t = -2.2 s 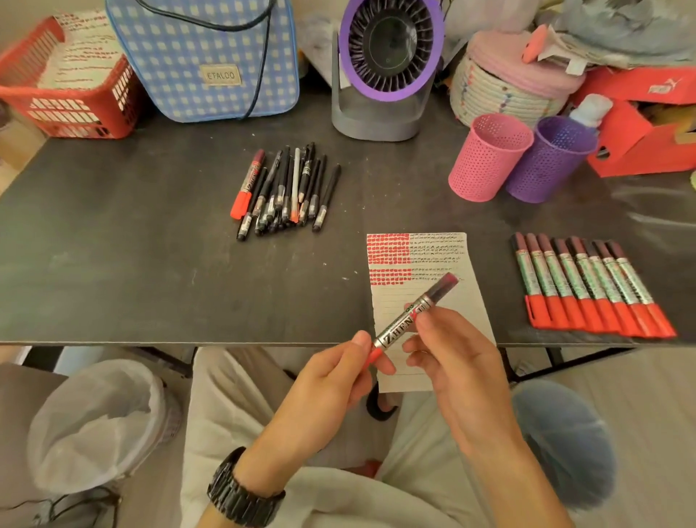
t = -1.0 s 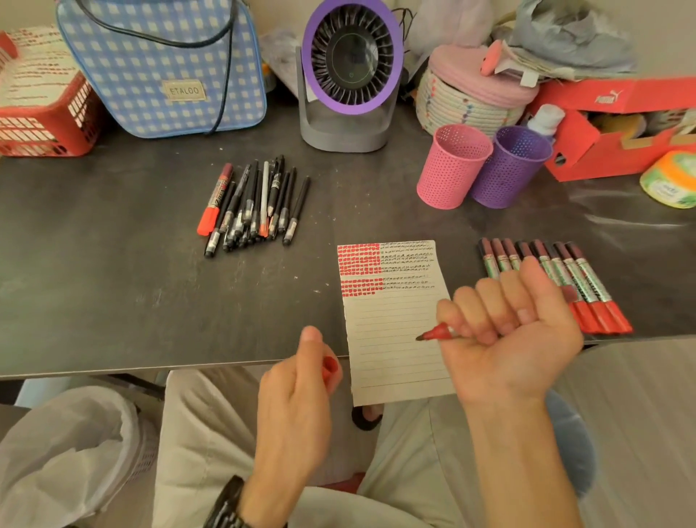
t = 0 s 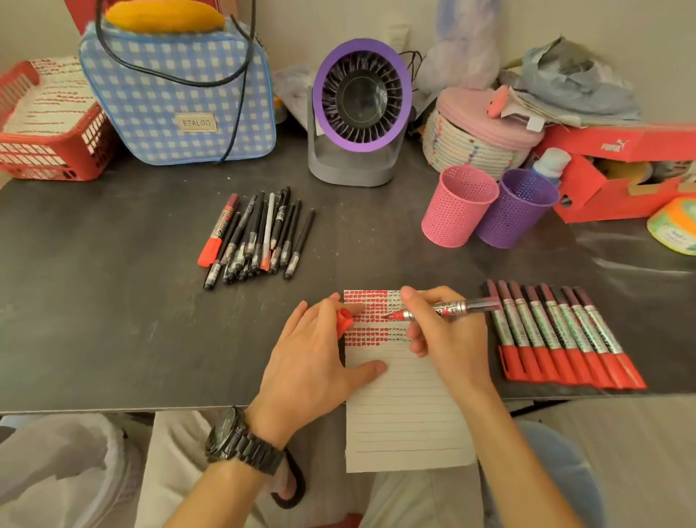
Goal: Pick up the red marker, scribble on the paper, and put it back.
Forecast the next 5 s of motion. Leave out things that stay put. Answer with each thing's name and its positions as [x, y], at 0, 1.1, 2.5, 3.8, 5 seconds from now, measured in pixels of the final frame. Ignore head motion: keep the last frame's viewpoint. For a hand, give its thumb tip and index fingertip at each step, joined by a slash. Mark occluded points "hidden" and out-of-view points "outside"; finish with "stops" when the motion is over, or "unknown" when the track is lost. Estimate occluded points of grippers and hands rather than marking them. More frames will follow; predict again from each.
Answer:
red marker: [446, 309] [434, 317] [459, 313] [409, 326] [321, 440]
left hand: [389, 365]/[357, 310] [389, 362]/[351, 318] [387, 361]/[352, 322] [372, 338]/[374, 319] [286, 316]/[261, 383]
right hand: [405, 287]/[409, 308] [401, 312]/[406, 331] [425, 284]/[428, 310] [422, 310]/[412, 320] [329, 435]/[324, 456]

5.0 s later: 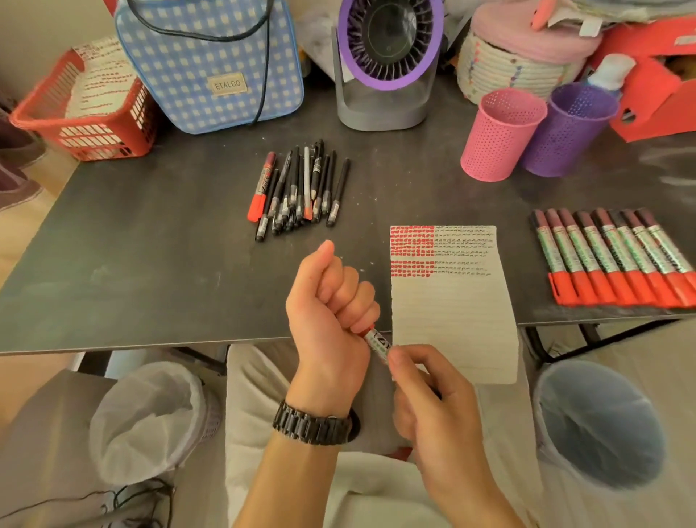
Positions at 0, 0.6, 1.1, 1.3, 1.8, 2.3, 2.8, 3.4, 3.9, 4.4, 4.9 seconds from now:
red marker: [381, 346] [429, 330] [511, 306] [532, 288] [635, 260] outside outside [692, 249] [695, 231] stops
left hand: [337, 247]/[321, 304] [377, 246]/[390, 288] [438, 317]/[447, 302] [454, 316]/[462, 295] [429, 293]/[427, 258] [423, 291]/[415, 260] [423, 290]/[416, 259] [422, 288]/[417, 256] [423, 287]/[416, 252] [420, 288]/[411, 246] [264, 193]/[251, 177]
right hand: [386, 349]/[382, 370] [431, 322]/[426, 334] [521, 308]/[510, 290] [498, 302]/[498, 279] [602, 282]/[591, 278] outside [695, 258]/[692, 259] [690, 258]/[687, 262] [629, 256]/[628, 246] [453, 277]/[452, 262] [454, 275]/[451, 261]

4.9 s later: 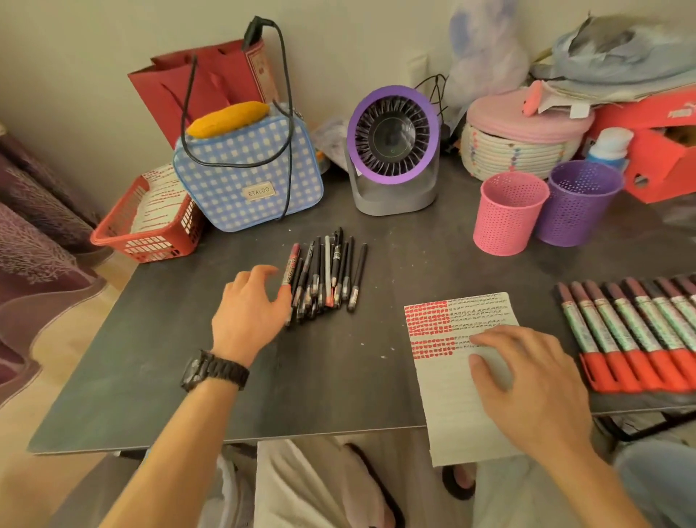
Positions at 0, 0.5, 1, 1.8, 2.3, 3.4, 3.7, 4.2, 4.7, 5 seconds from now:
red marker: [289, 270] [287, 274] [299, 272] [465, 425] [472, 452] [499, 275] [477, 276] [472, 278] [469, 279] [466, 281]
lined paper with scribbles: [472, 373] [472, 373] [472, 373] [472, 373] [472, 373] [450, 331] [449, 329] stops
left hand: [288, 286]/[277, 271] [287, 286]/[276, 296] [279, 307]/[289, 307] [399, 414]/[424, 458] [421, 422]/[410, 480] [423, 321]/[398, 273] [425, 319]/[398, 266] [420, 313]/[394, 269] stops
right hand: [477, 360]/[474, 343] [475, 362]/[473, 344] [473, 366]/[472, 348] [475, 418]/[453, 399] [489, 405]/[493, 445] [464, 258]/[464, 270] [448, 265]/[451, 280] [443, 271]/[452, 292] [444, 276]/[448, 297] [441, 277]/[443, 297]

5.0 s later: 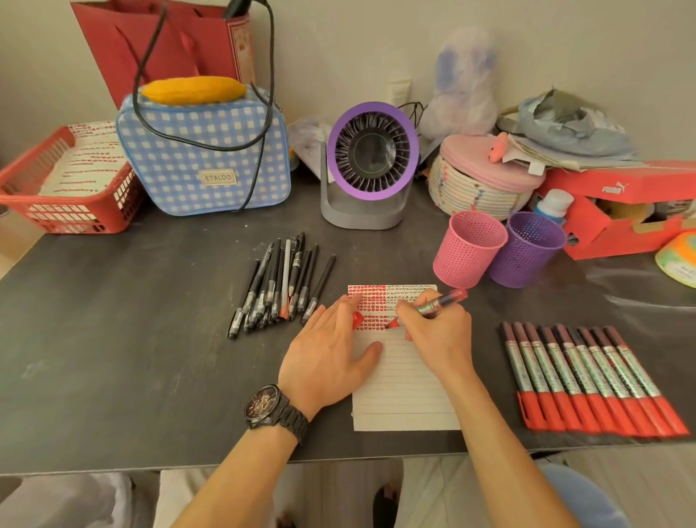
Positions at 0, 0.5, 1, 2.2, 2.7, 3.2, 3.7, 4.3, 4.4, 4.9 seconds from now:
red marker: [426, 309] [427, 308] [430, 308] [389, 317] [343, 455] [332, 510] [386, 515] [419, 437] [431, 417] [507, 375]
left hand: [379, 339]/[358, 293] [379, 339]/[359, 291] [380, 339]/[358, 293] [366, 332]/[370, 306] [319, 427]/[327, 418] [261, 388]/[291, 414] [339, 377]/[313, 453] [364, 435]/[374, 412] [378, 438]/[387, 413] [365, 392]/[366, 345]
right hand: [403, 302]/[403, 323] [402, 302]/[403, 320] [406, 302]/[408, 322] [392, 307]/[390, 309] [357, 486]/[351, 466] outside/[332, 522] outside [435, 449]/[438, 434] [441, 424]/[440, 406] [497, 355]/[508, 333]

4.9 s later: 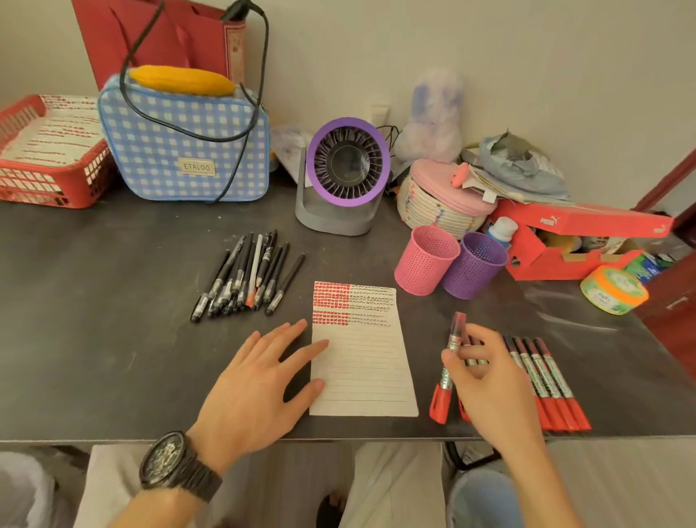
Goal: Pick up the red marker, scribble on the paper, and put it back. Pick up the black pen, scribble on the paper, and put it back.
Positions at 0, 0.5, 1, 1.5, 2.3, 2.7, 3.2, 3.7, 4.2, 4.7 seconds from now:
black pen: [286, 283] [286, 283] [286, 283] [286, 283] [286, 283] [295, 254] [348, 342] [344, 355] [368, 349] [416, 338]
left hand: [322, 377]/[326, 336] [317, 386]/[316, 352] [313, 384]/[317, 348] [313, 381]/[316, 345] [294, 286]/[278, 276] [285, 265]/[274, 267] [317, 343]/[323, 352] [305, 340]/[310, 378] [298, 340]/[295, 388] [321, 347]/[305, 331]
right hand: [442, 351]/[453, 332] [444, 368]/[450, 349] [447, 363]/[453, 346] [374, 365]/[374, 350] [372, 361]/[373, 349] [368, 368]/[371, 351] [370, 357]/[372, 347] [359, 334]/[330, 344] [398, 299]/[398, 348] [439, 310]/[390, 322]

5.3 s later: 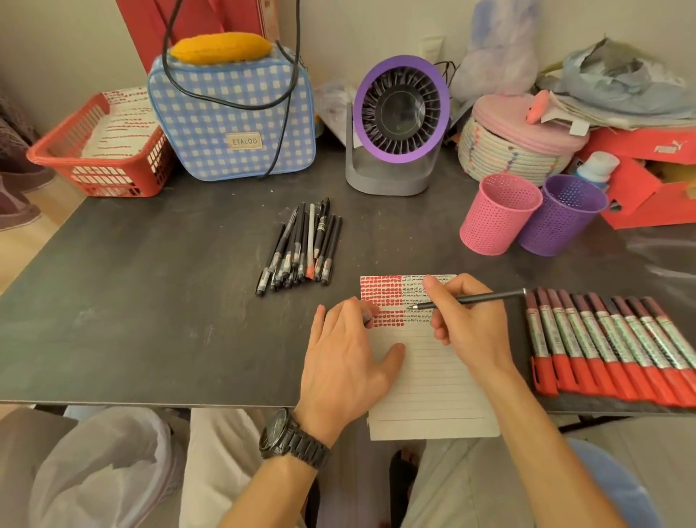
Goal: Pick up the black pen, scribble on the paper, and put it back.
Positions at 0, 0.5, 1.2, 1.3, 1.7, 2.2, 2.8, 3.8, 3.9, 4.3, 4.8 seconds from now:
black pen: [468, 299] [461, 304] [459, 306] [460, 307] [466, 305] [475, 321] [468, 320] [440, 330] [440, 332] [436, 335] [301, 274]
left hand: [403, 343]/[374, 315] [403, 344]/[372, 310] [403, 346]/[375, 314] [403, 346]/[375, 315] [403, 345]/[376, 316] [353, 310]/[366, 326] [373, 316]/[378, 311] [402, 339]/[404, 316] [407, 343]/[406, 316] [402, 344]/[405, 326] [286, 302]/[291, 294]
right hand: [428, 275]/[437, 305] [426, 295]/[435, 317] [428, 296]/[436, 320] [428, 297]/[437, 321] [432, 292]/[444, 316] [468, 308]/[447, 303] [473, 301]/[453, 308] [449, 309]/[435, 319] [444, 311]/[433, 319] [433, 322]/[425, 329] [387, 362]/[387, 348]

